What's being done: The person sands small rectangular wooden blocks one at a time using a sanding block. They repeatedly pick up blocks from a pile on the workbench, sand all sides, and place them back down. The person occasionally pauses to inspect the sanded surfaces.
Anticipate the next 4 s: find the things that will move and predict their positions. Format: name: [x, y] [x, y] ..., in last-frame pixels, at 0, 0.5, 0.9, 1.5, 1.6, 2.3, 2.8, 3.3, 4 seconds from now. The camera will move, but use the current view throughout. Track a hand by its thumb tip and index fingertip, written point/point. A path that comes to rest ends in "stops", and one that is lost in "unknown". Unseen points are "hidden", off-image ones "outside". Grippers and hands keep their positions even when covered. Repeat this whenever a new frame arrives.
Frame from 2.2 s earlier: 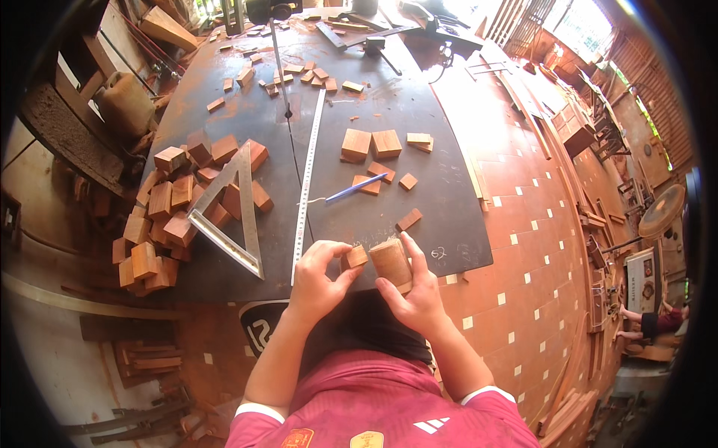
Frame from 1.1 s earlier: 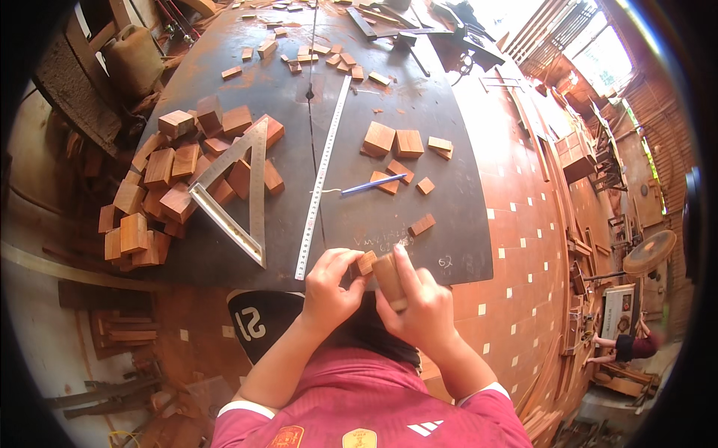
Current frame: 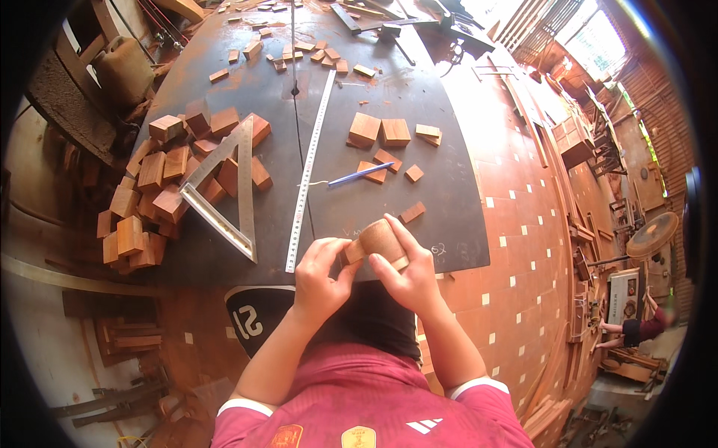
cylindrical sanding block: [384, 245] [379, 244] [381, 241] [390, 256] [393, 257] [378, 253] [390, 262] [395, 258] [382, 234]
right hand: [372, 259]/[387, 215] [367, 259]/[386, 212] [370, 254]/[388, 211] [375, 267]/[393, 221] [378, 268]/[395, 222] [366, 269]/[388, 219] [377, 274]/[396, 226] [381, 269]/[398, 223] [372, 247]/[389, 206]

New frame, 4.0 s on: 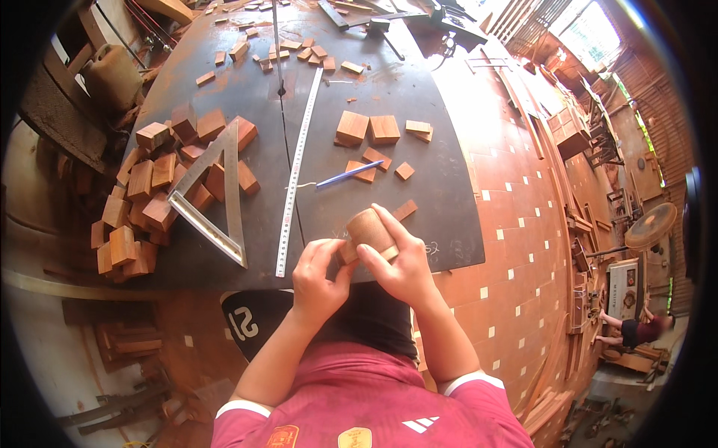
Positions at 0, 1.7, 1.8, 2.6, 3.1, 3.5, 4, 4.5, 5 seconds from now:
cylindrical sanding block: [371, 235] [364, 266] [369, 260] [366, 256] [359, 275] [364, 261] [368, 254] [367, 257] [355, 280]
left hand: [351, 260]/[339, 244] [338, 275]/[330, 262] stops
right hand: [362, 249]/[379, 206] [360, 284]/[369, 238] [359, 286]/[368, 240] [361, 282]/[365, 237] [358, 288]/[360, 244] [359, 282]/[365, 237] [361, 279]/[365, 234] [363, 281]/[365, 236] [358, 293]/[358, 251]

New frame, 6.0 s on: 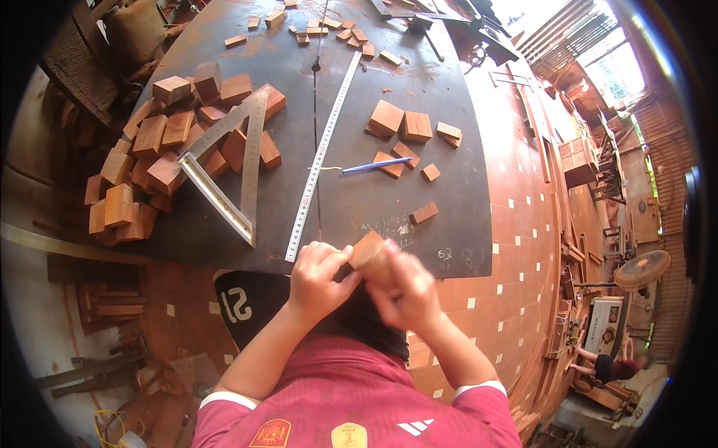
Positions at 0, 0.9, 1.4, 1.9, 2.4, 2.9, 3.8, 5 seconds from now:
cylindrical sanding block: [379, 269] [368, 279] [376, 270] [394, 252] [380, 266] [419, 251] [402, 236] [402, 232]
left hand: [352, 266]/[348, 253] [355, 268]/[350, 250] [355, 268]/[350, 250] [354, 268]/[351, 249] [354, 269]/[351, 250] [361, 255]/[359, 227] [368, 251]/[363, 230] [370, 248]/[364, 227]
right hand: [376, 282]/[390, 236] [369, 289]/[380, 245] [373, 285]/[387, 240] [379, 275]/[399, 231] [374, 283]/[392, 239] [403, 264]/[430, 222] [388, 249]/[414, 206] [389, 247]/[411, 202]

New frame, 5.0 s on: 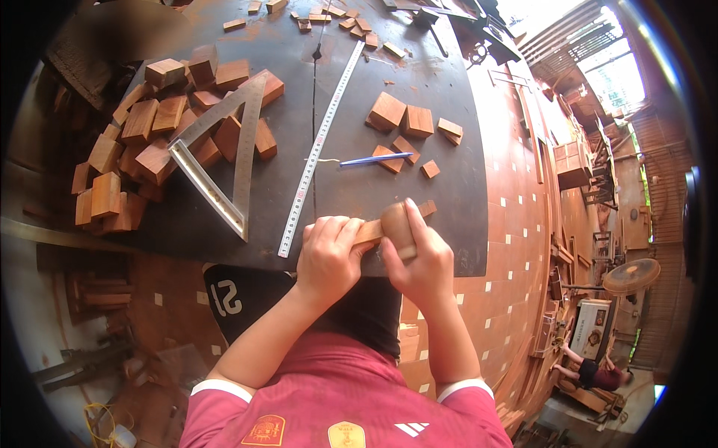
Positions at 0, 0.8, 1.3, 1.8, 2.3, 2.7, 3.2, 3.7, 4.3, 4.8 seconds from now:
cylindrical sanding block: [399, 230] [401, 234] [399, 219] [396, 217] [391, 227] [388, 218] [389, 233] [393, 252] [423, 290] [400, 253]
left hand: [366, 244]/[360, 223] [365, 244]/[359, 223] [363, 242]/[358, 222] [362, 243]/[359, 222] [359, 243]/[357, 224] [356, 241]/[356, 222] [354, 242]/[349, 222] [349, 240]/[352, 218] [371, 244]/[361, 190] [367, 251]/[362, 210]
right hand: [385, 245]/[410, 199] [386, 246]/[411, 202] [385, 232]/[409, 191] [381, 231]/[405, 187] [376, 242]/[403, 197] [374, 234]/[403, 195] [374, 246]/[401, 205] [378, 265]/[406, 225] [405, 298]/[437, 264] [384, 263]/[416, 227]

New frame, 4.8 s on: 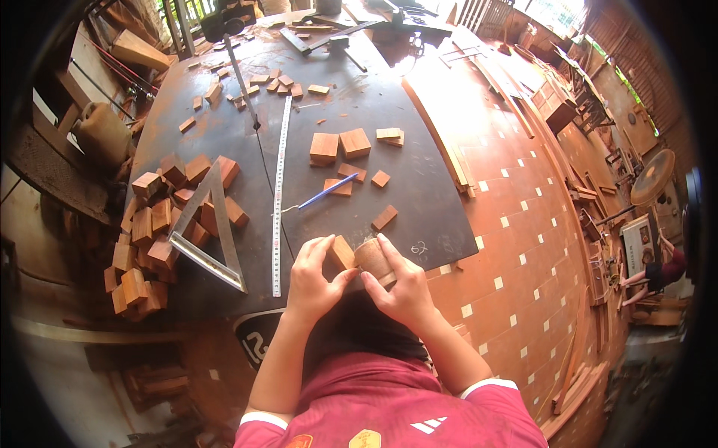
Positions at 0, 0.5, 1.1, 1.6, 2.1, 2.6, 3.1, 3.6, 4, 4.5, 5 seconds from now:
cylindrical sanding block: [376, 261] [377, 260] [360, 236] [361, 237] [359, 236] [371, 246] [376, 259] [366, 240] [370, 246] [364, 238] [364, 234]
right hand: [364, 275]/[382, 234] [365, 271]/[379, 230] [354, 251]/[367, 213] [355, 249]/[368, 214] [354, 249]/[368, 212] [362, 258]/[376, 220] [365, 268]/[381, 228] [357, 251]/[372, 215] [361, 256]/[376, 219] [356, 251]/[371, 214] [357, 248]/[370, 212]

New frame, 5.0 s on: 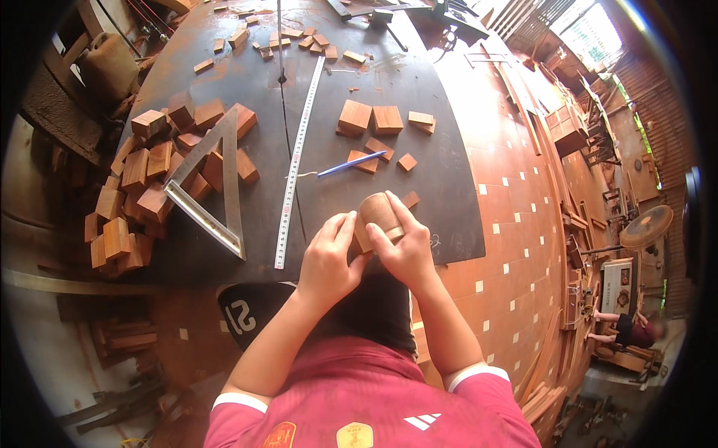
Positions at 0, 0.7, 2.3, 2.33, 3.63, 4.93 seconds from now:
small rectangular wooden block: [361, 235] [361, 236] [344, 240] [341, 240] [338, 251] [355, 246]
cylindrical sanding block: [381, 218] [392, 237] [395, 240] [402, 242] [399, 262] [384, 249]
left hand: [362, 257]/[355, 215] [366, 256]/[353, 215] [354, 258]/[334, 215] [352, 258]/[330, 211] [342, 263]/[334, 241] [356, 256]/[347, 238]
right hand: [372, 232]/[391, 197] [380, 241]/[397, 208] [384, 249]/[406, 215] [390, 251]/[412, 218] [383, 275]/[411, 234] [370, 261]/[401, 220]

